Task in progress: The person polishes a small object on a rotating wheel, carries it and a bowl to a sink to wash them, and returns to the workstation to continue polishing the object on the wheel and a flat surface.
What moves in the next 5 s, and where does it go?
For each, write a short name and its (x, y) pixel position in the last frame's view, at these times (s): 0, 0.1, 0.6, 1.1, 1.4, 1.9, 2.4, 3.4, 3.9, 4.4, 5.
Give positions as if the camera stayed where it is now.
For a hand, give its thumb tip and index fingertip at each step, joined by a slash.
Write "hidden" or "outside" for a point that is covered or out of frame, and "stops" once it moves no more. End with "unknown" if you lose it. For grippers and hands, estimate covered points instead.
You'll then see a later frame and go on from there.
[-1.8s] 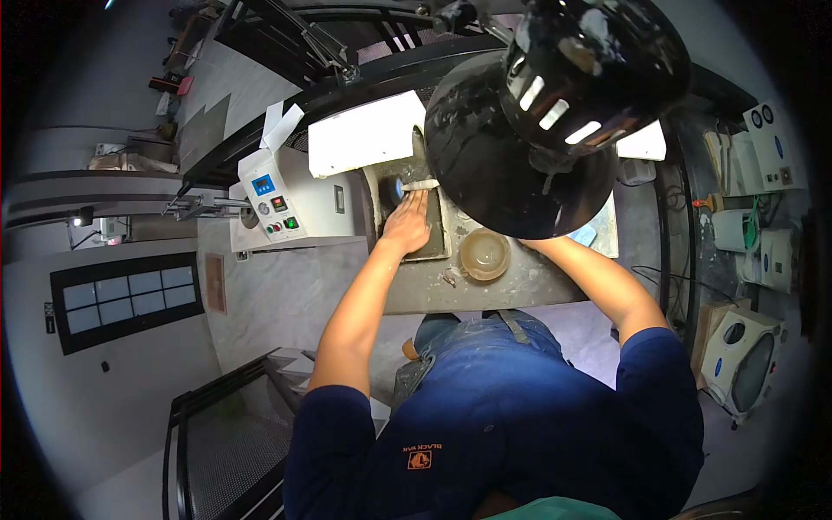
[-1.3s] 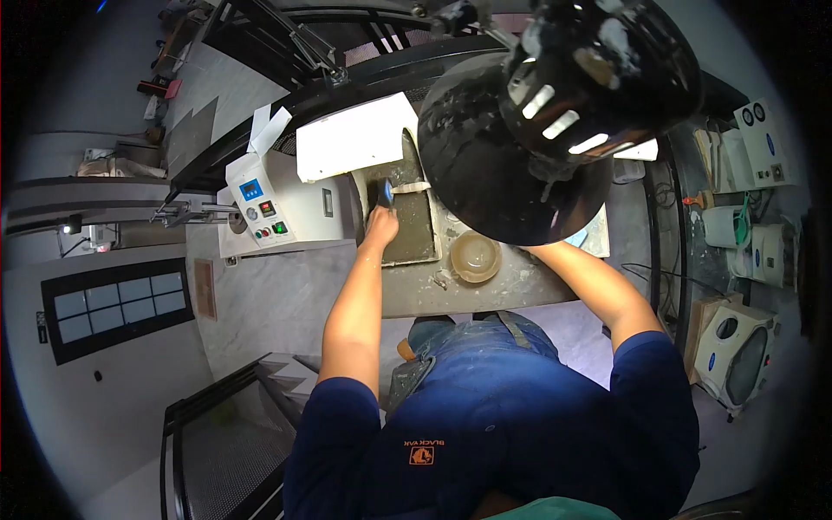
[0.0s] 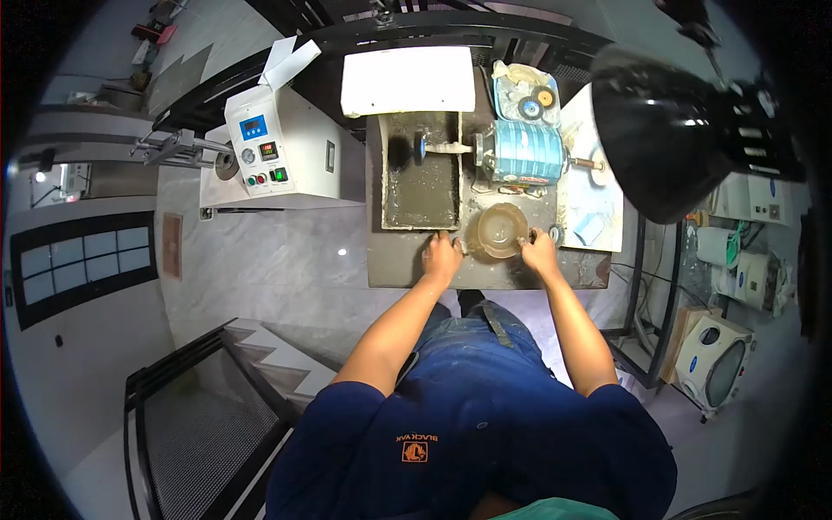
translucent brownish plastic bowl: (501, 230) (501, 233) (383, 279) (149, 262) (126, 236) (108, 199) (112, 123) (97, 103) (78, 150) (68, 186) (63, 204)
small dental piece: (460, 246) (460, 249) (305, 271) (142, 287) (133, 308) (116, 277) (96, 176) (84, 130) (71, 157) (73, 171) (70, 183)
left hand: (456, 238)/(448, 236) (452, 240)/(450, 235) (296, 257)/(293, 261) (142, 287)/(145, 289) (131, 310)/(133, 311) (115, 278)/(116, 277) (95, 177)/(96, 178) (84, 131)/(84, 132) (70, 160)/(71, 160) (71, 176)/(71, 175) (69, 187)/(69, 186)
right hand: (519, 237)/(528, 232) (521, 238)/(528, 233) (431, 282)/(432, 289) (165, 245)/(168, 243) (136, 223)/(138, 221) (119, 189)/(121, 190) (121, 113)/(123, 115) (102, 96)/(103, 99) (80, 145)/(81, 148) (70, 185)/(67, 184) (65, 202)/(61, 202)

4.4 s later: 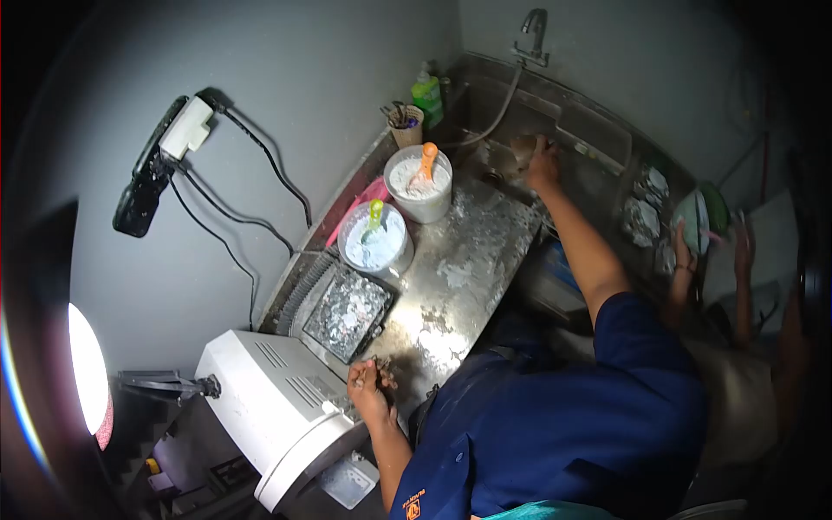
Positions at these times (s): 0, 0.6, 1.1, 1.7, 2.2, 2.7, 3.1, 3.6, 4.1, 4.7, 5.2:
translucent brownish plastic bowl: (524, 151) (519, 66) (532, 79) hidden hidden hidden hidden hidden hidden hidden hidden
small dental piece: (386, 374) (441, 242) (483, 178) (479, 167) (477, 168) hidden hidden hidden hidden hidden hidden
left hand: (369, 357)/(370, 364) (423, 236)/(425, 243) (470, 172)/(470, 174) (477, 172)/(472, 179) (482, 189)/(476, 189) (482, 183)/(476, 184) (481, 179)/(476, 181) (481, 172)/(480, 175) (476, 153)/(478, 156) (476, 175)/(471, 178) (452, 168)/(462, 163)
right hand: (520, 163)/(545, 137) (520, 77)/(539, 51) (530, 90)/(543, 65) (488, 149)/(491, 151) (471, 147)/(469, 149) (460, 174)/(455, 176) (468, 171)/(464, 165) (479, 162)/(480, 168) (498, 158)/(496, 155) (489, 141)/(491, 148) (460, 171)/(450, 173)

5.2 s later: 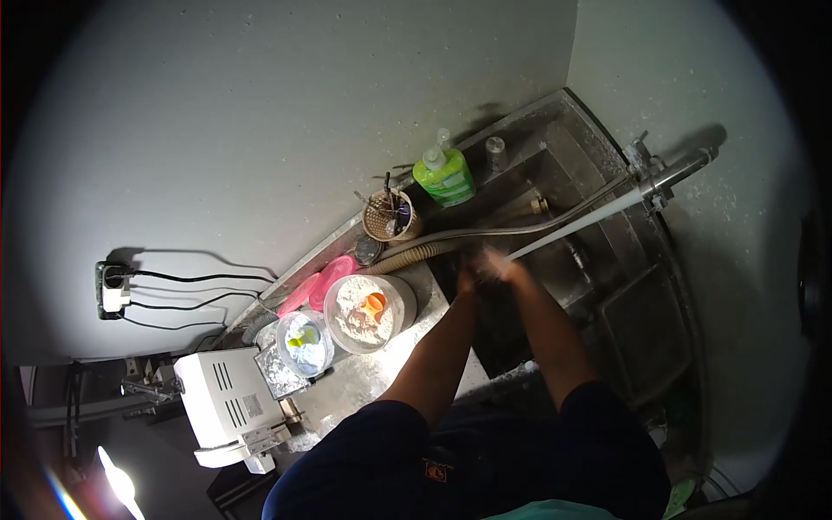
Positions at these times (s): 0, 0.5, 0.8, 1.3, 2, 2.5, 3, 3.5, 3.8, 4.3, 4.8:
translucent brownish plastic bowl: hidden hidden hidden hidden (532, 261) (538, 263) (545, 263) (511, 244) (499, 252) stops
left hand: (465, 252)/(483, 249) (493, 271)/(492, 267) (498, 270)/(495, 266) (492, 256)/(493, 250) (468, 258)/(478, 248) (466, 254)/(476, 250) (490, 246)/(497, 248) (474, 249)/(483, 247) (479, 246)/(491, 248) (492, 252)/(490, 239) (495, 257)/(482, 235)
right hand: (475, 258)/(468, 247) (509, 261)/(511, 257) (545, 241)/(548, 250) (543, 243)/(542, 250) (538, 246)/(537, 245) (547, 250)/(546, 256) (553, 251)/(553, 258) (501, 261)/(498, 255) (498, 281)/(492, 275) (503, 290)/(501, 287) (506, 283)/(506, 283)

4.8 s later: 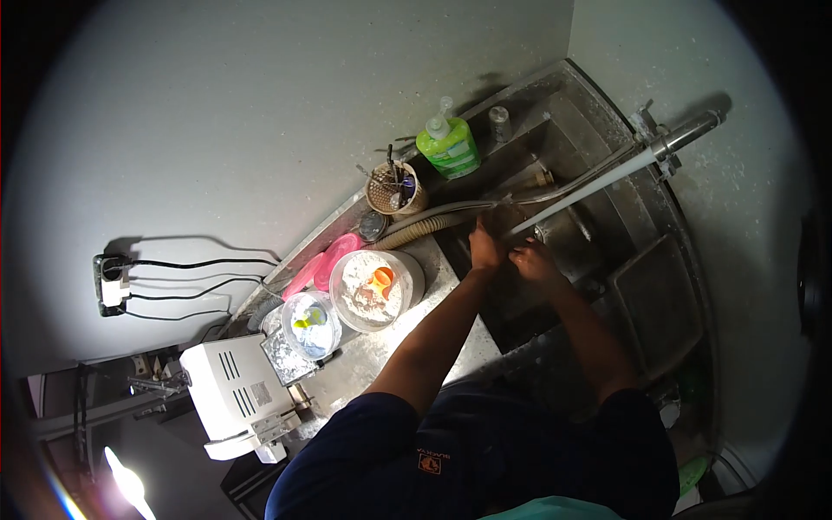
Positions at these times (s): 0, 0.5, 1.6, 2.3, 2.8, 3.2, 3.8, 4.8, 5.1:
translucent brownish plastic bowl: (502, 222) (494, 231) (501, 259) (464, 330) (377, 417) (306, 483) (281, 511) (218, 451) (198, 424)
left hand: (503, 229)/(489, 207) (496, 232)/(485, 218) (479, 266)/(477, 249) (438, 334)/(441, 311) (355, 418)/(354, 401) (303, 489)/(291, 476) outside/(280, 516) (221, 457)/(219, 455) (199, 429)/(198, 427)
right hand: (515, 256)/(515, 255) (494, 215)/(490, 215) (634, 173)/(626, 166) (526, 256)/(538, 244) (449, 352)/(455, 337) (306, 491)/(307, 479) (247, 495)/(245, 489) (263, 382)/(265, 384) (270, 393)/(274, 394)

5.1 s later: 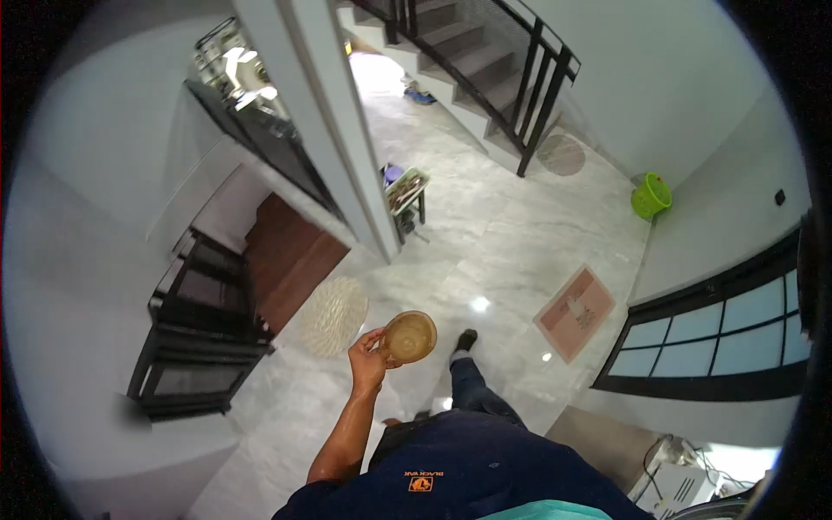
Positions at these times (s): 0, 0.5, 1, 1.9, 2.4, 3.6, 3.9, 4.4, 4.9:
translucent brownish plastic bowl: (408, 337) (441, 148) (404, 84) (330, 36) (296, 42) (278, 61) stops
left hand: (391, 343)/(385, 327) (426, 148)/(421, 143) (394, 89)/(389, 85) (328, 39)/(321, 40) (298, 44)/(291, 48) (284, 59)/(279, 65) (281, 60)/(276, 66) (276, 61)/(273, 63) (230, 13)/(227, 10)
right hand: (540, 437)/(540, 441) (556, 277)/(557, 279) (535, 204)/(538, 209) (367, 40)/(369, 44) (299, 47)/(296, 49) (264, 74)/(262, 78) (249, 61)/(243, 62) (257, 61)/(253, 63) (259, 67)/(259, 69)

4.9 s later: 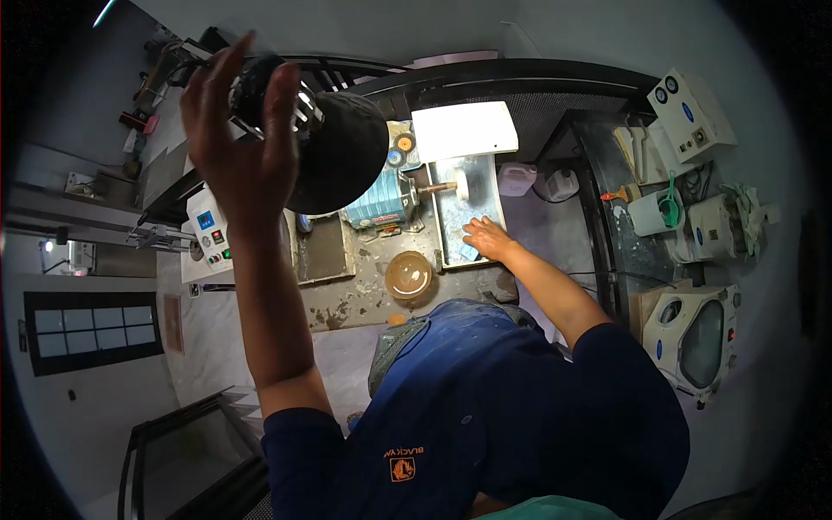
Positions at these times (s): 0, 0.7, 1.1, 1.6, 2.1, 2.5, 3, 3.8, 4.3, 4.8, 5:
small dental piece: hidden hidden hidden hidden hidden hidden hidden hidden (397, 265) (435, 235) (454, 228)
black swing-arm lamp: (316, 139) (317, 136) (361, 143) (351, 152) stops
light blue polishing compound block: (471, 248) (474, 209) (466, 207) (472, 204) (471, 205) (469, 207) (472, 209) (472, 240) stops
left hand: (289, 67)/(253, 37) (315, 89)/(260, 61) (378, 79)/(318, 46) (286, 198)/(220, 161) (289, 258)/(257, 241) (298, 283)/(275, 269) (319, 302)/(301, 291) (330, 313)/(314, 297) (381, 274)/(381, 257) (426, 227)/(426, 226) (448, 217)/(449, 217)
right hand: (475, 236)/(466, 234) (467, 212)/(484, 195) (459, 212)/(466, 198) (466, 212)/(477, 188) (466, 213)/(474, 195) (458, 209)/(463, 201) (467, 217)/(474, 192) (404, 276)/(409, 275) (405, 269)/(402, 263) (440, 237)/(440, 232) (459, 222)/(462, 221)

